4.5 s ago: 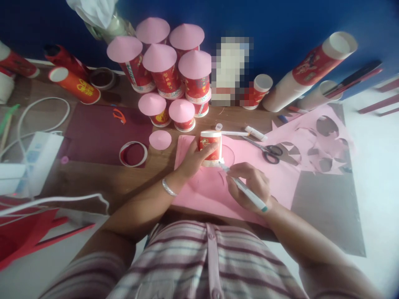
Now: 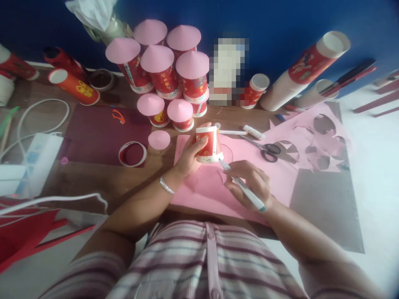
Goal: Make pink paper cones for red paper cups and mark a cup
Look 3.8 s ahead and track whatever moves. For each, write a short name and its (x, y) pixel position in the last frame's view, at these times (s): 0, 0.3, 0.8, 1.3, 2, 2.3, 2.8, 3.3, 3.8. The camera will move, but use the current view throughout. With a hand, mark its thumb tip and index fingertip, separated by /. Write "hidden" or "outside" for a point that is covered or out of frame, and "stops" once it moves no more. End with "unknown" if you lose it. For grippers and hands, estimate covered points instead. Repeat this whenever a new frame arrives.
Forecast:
white craft knife with teal end: (243, 187) (244, 188) (238, 191) (236, 189) (238, 193) (238, 191) (237, 191) (237, 189) (246, 194)
left hand: (206, 136)/(211, 125) (207, 136)/(211, 125) (211, 141)/(211, 127) (213, 142)/(211, 127) (213, 142)/(212, 128) (213, 142)/(212, 126) (213, 142)/(212, 126) (213, 142)/(212, 127) (211, 140)/(210, 126)
right hand: (228, 179)/(226, 176) (228, 175)/(229, 175) (225, 177)/(223, 180) (225, 176)/(223, 180) (225, 179)/(221, 183) (226, 177)/(223, 182) (226, 178)/(222, 181) (226, 176)/(224, 179) (231, 177)/(228, 181)

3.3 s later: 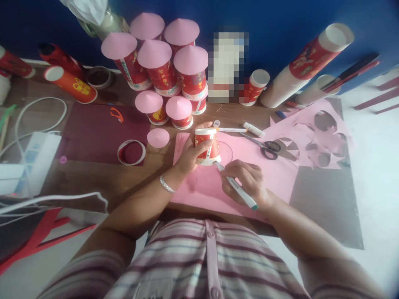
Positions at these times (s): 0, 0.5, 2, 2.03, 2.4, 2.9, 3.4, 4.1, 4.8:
white craft knife with teal end: (237, 187) (246, 191) (244, 186) (244, 186) (240, 188) (238, 188) (239, 186) (240, 189) (237, 187)
left hand: (212, 140)/(211, 124) (210, 138)/(209, 123) (213, 141)/(214, 137) (213, 141)/(214, 138) (215, 142)/(214, 140) (216, 144)/(214, 143) stops

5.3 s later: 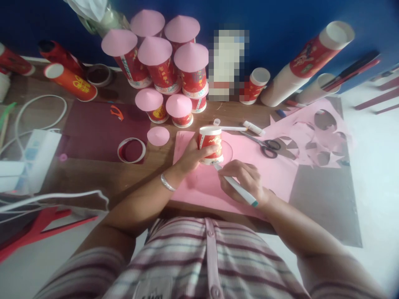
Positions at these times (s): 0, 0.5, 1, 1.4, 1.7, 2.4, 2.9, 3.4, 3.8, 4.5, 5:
left hand: (218, 146)/(215, 140) (213, 141)/(214, 132) (216, 143)/(216, 134) (212, 140)/(217, 132) (214, 141)/(218, 133) (213, 141)/(217, 132) (215, 143)/(218, 133) (215, 144)/(218, 133) (217, 147)/(219, 133) (210, 138)/(215, 127) (215, 142)/(217, 131)

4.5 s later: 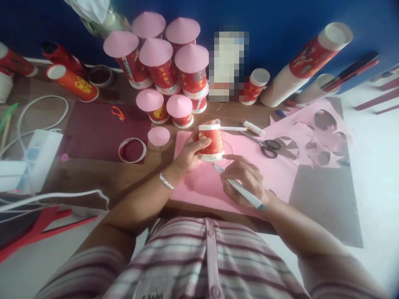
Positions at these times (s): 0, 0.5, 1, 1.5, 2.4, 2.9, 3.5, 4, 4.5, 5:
left hand: (211, 138)/(215, 127) (215, 142)/(217, 131) (212, 139)/(217, 134) (214, 140)/(218, 134) (213, 140)/(217, 132) (215, 141)/(219, 132) (216, 144)/(219, 133) (213, 140)/(215, 135) (214, 141)/(216, 133) (215, 141)/(217, 131)

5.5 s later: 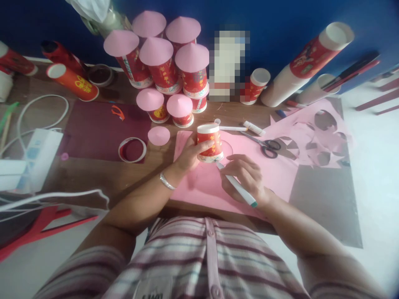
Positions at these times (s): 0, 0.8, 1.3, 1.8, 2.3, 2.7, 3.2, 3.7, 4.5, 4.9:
right hand: (225, 173)/(220, 176) (225, 175)/(222, 180) (222, 178)/(220, 183) (224, 171)/(222, 176) (224, 172)/(221, 176) (224, 175)/(221, 179) (225, 173)/(222, 177) (226, 172)/(223, 175) (224, 177)/(222, 181) (221, 180)/(219, 184)

